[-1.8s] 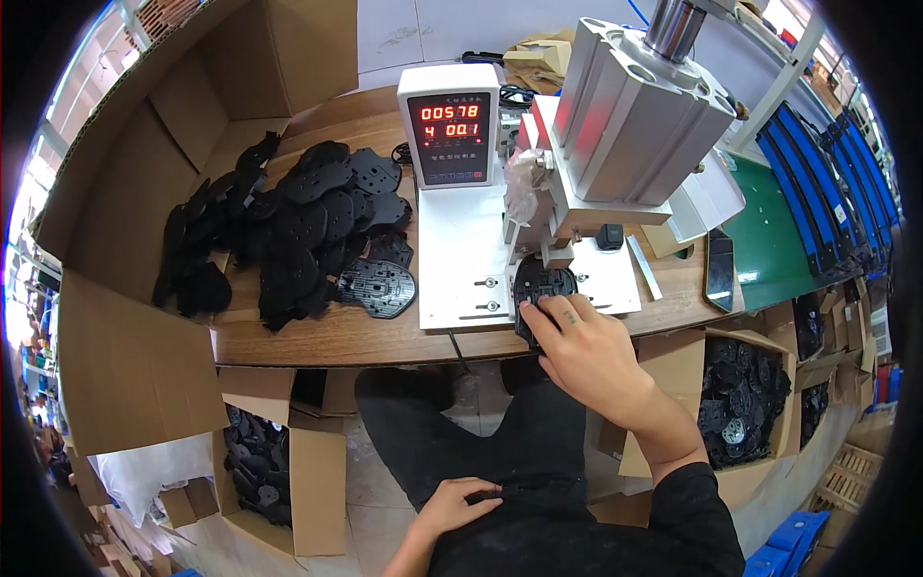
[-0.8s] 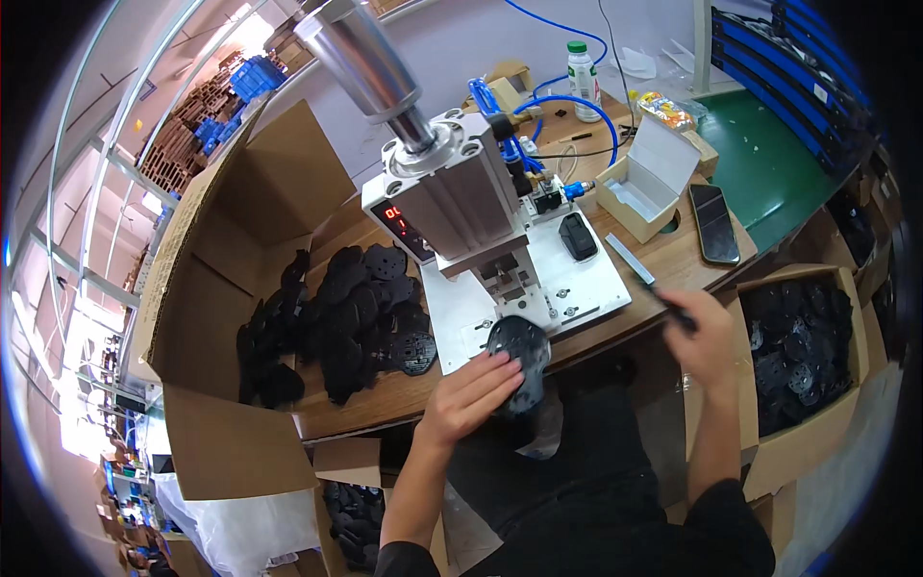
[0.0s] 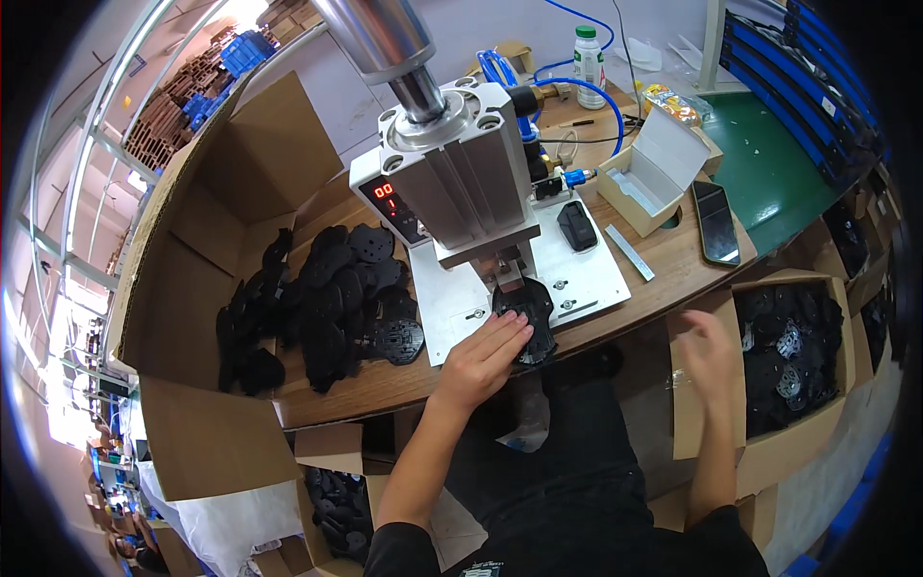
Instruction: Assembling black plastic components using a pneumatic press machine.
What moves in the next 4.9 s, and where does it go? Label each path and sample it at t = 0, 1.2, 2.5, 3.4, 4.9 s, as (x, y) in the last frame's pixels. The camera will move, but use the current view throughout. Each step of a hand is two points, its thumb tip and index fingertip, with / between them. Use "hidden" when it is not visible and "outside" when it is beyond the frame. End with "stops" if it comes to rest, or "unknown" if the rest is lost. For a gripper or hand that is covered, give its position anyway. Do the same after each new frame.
black plastic plate: (525, 320) (524, 313) (722, 311) hidden hidden
black plastic plate: (397, 340) (403, 363) (520, 331) (524, 315) (526, 316)
black plastic plate: (395, 306) (395, 306) (395, 306) (395, 306) (413, 413)
left hand: (508, 349)/(528, 327) (412, 387)/(400, 374) (500, 359)/(505, 350) (509, 343)/(517, 331) (417, 428)/(415, 410)
right hand: (685, 344)/(691, 320) (547, 353)/(523, 324) (721, 330)/(725, 308) (569, 359)/(555, 321) (549, 354)/(521, 316)

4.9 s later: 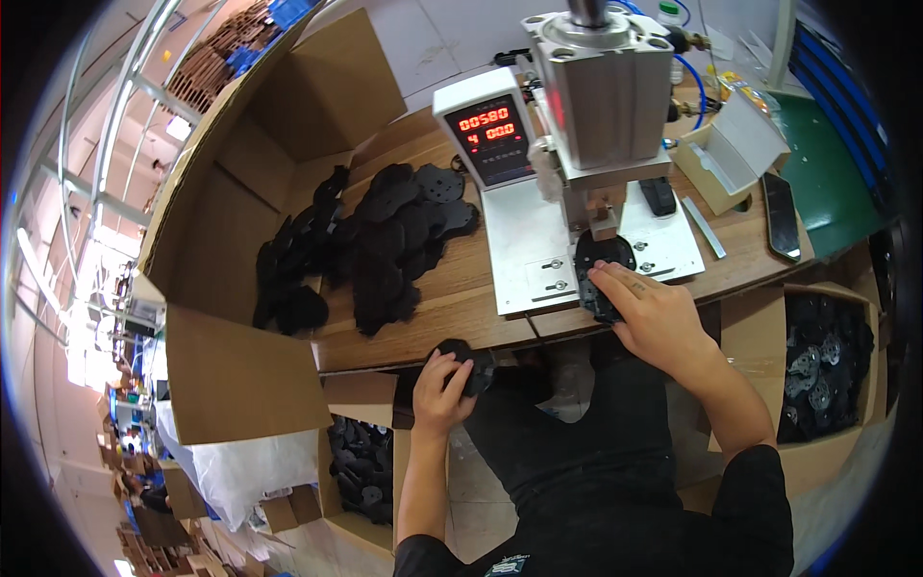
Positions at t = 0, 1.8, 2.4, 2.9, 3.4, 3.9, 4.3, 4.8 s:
black plastic plate: (464, 368) (603, 265) (599, 273) (603, 272) (605, 274) (601, 277) (646, 279) (820, 366)
black plastic plate: hidden hidden hidden (370, 278) (346, 288) (440, 317) (509, 334) (598, 275)
left hand: (465, 385)/(467, 364) (586, 304)/(584, 299) (387, 289)/(352, 284) (385, 277)/(355, 277) (334, 287)/(328, 283) (430, 333)/(418, 300) (484, 356)/(489, 352) (589, 309)/(589, 304)
right hand: (617, 318)/(598, 273) (625, 328)/(613, 295) (621, 314)/(601, 285) (623, 315)/(605, 284) (620, 312)/(604, 286) (613, 314)/(599, 288) (644, 308)/(641, 275) (813, 368)/(821, 353)

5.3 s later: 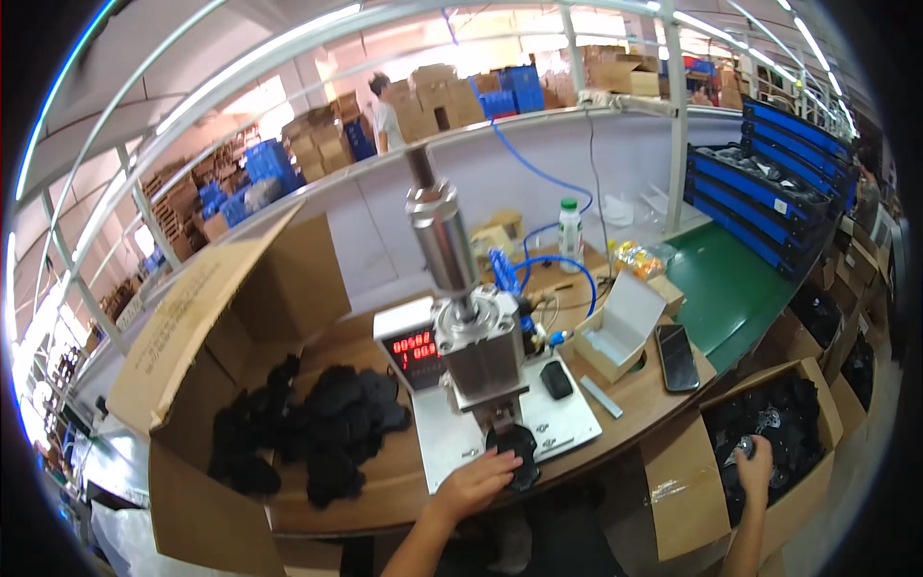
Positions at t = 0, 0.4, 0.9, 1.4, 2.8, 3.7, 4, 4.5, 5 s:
black plastic plate: (512, 454) (511, 445) (509, 446) (511, 448) (512, 447) (513, 451) (578, 444) (771, 472) hidden
black plastic plate: hidden hidden hidden hidden (317, 458) (315, 464) (456, 482) (519, 450) (520, 445)
left hand: (504, 480)/(513, 474) (501, 479)/(509, 471) (497, 481)/(505, 471) (346, 480)/(337, 466) (310, 461)/(293, 454) (314, 470)/(300, 466) (437, 510)/(426, 504) (518, 477)/(516, 477) (515, 475)/(522, 458)
right hand: (739, 455)/(750, 439) (529, 496)/(518, 467) (521, 479)/(513, 460) (525, 477)/(513, 460) (527, 476)/(513, 457) (525, 480)/(515, 463) (592, 460)/(579, 434) (775, 468)/(788, 451) (593, 461)/(591, 438)

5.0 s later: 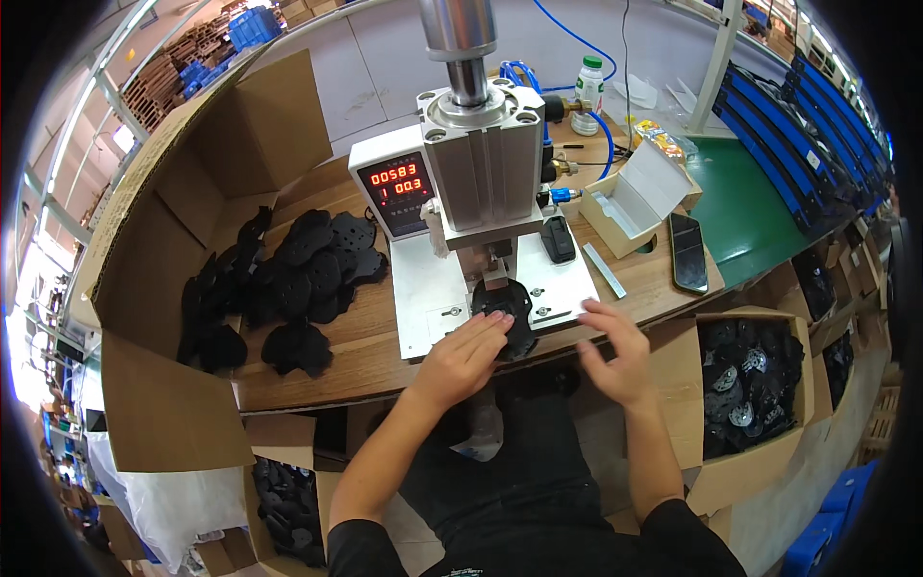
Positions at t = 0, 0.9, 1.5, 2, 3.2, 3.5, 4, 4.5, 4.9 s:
black plastic plate: (503, 316) (510, 317) (497, 319) (498, 321) (736, 395) hidden hidden hidden hidden
black plastic plate: (296, 348) (291, 347) (301, 356) (309, 360) (511, 318) (505, 318) (490, 317) stops
left hand: (495, 351)/(505, 331) (316, 352)/(302, 334) (313, 361)/(295, 346) (319, 382)/(321, 360) (477, 350)/(501, 336) (472, 349)/(493, 335) (483, 348)/(495, 332) (292, 371)/(272, 378) (312, 371)/(290, 369)
right hand: (583, 348)/(584, 320) (523, 361)/(501, 324) (511, 361)/(492, 325) (509, 354)/(497, 328) (724, 399)/(745, 385) (633, 359)/(640, 331) (514, 359)/(490, 315) (529, 347)/(501, 323) (524, 350)/(498, 325)

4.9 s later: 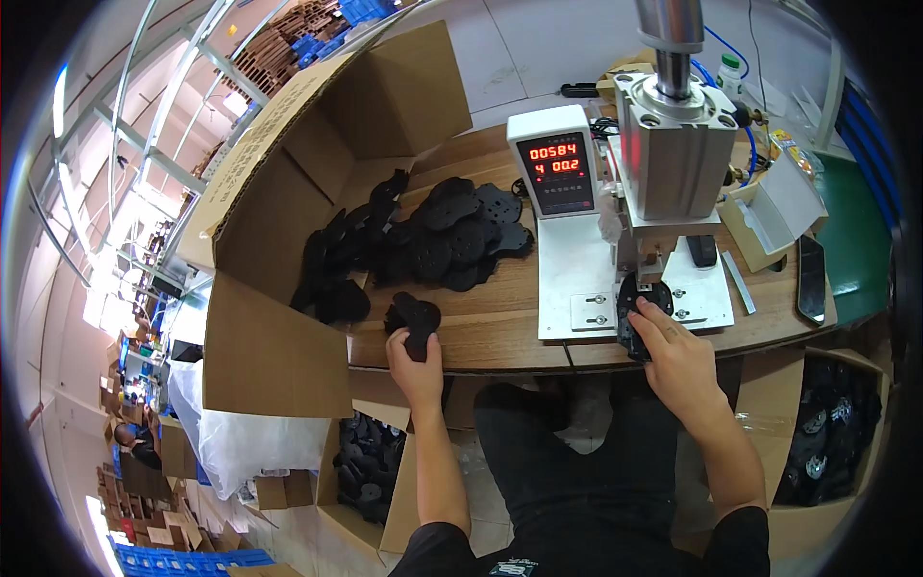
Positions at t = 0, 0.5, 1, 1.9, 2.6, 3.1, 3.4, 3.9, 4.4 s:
black plastic plate: (643, 313) (639, 313) (701, 332) hidden hidden hidden hidden hidden hidden
black plastic plate: (417, 323) (500, 336) (602, 366) (643, 314) (638, 305) (646, 312) (643, 313) (644, 311) (746, 352)
black plastic plate: (399, 320) (399, 320) (399, 320) (399, 320) (399, 320) (412, 322) (451, 325) (479, 352) (613, 349)
left hand: (435, 335)/(412, 330) (494, 381)/(493, 346) (580, 387)/(591, 377) (613, 339)/(635, 328) (625, 339)/(638, 322) (422, 353)/(411, 325) (464, 341)/(450, 337) (497, 387)/(489, 360) (600, 372)/(611, 364)
right hand: (655, 348)/(637, 317) (649, 344)/(636, 319) (707, 366)/(707, 328) (675, 383)/(680, 343) (644, 362)/(640, 312) (655, 362)/(646, 328) (656, 361)/(647, 324) (648, 357)/(642, 324) (745, 380)/(752, 348)

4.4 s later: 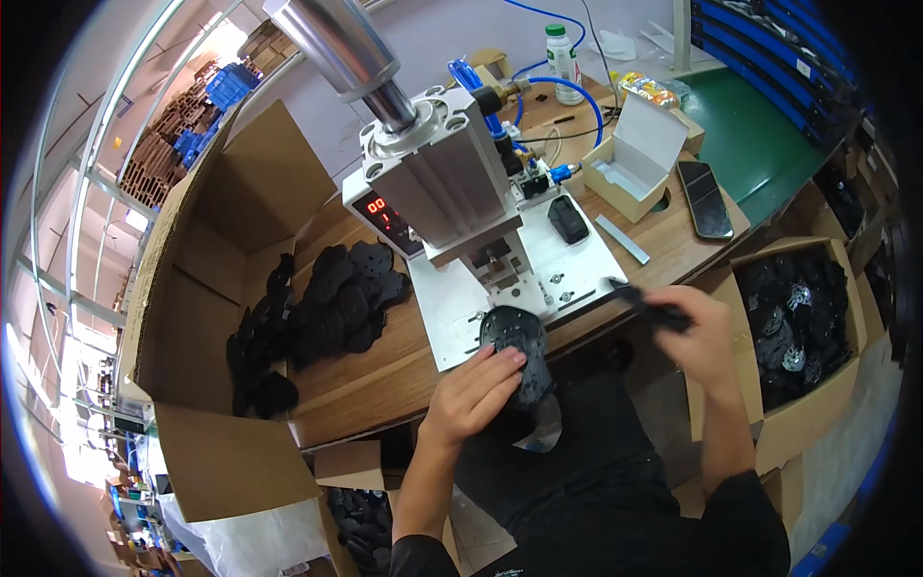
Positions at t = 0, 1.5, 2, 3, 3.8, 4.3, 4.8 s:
black plastic plate: (515, 353) (529, 310) (528, 315) (656, 286) hidden hidden hidden
black plastic plate: hidden hidden hidden hidden hidden (342, 277) (348, 301)
left hand: (507, 381)/(513, 370) outside outside (456, 449)/(431, 437) (472, 436)/(443, 427) stops
right hand: (666, 329)/(659, 297) (557, 344)/(534, 328) (555, 351)/(531, 330) (658, 314)/(660, 289) (555, 397)/(541, 397) (345, 302)/(342, 255) (357, 311)/(356, 288)

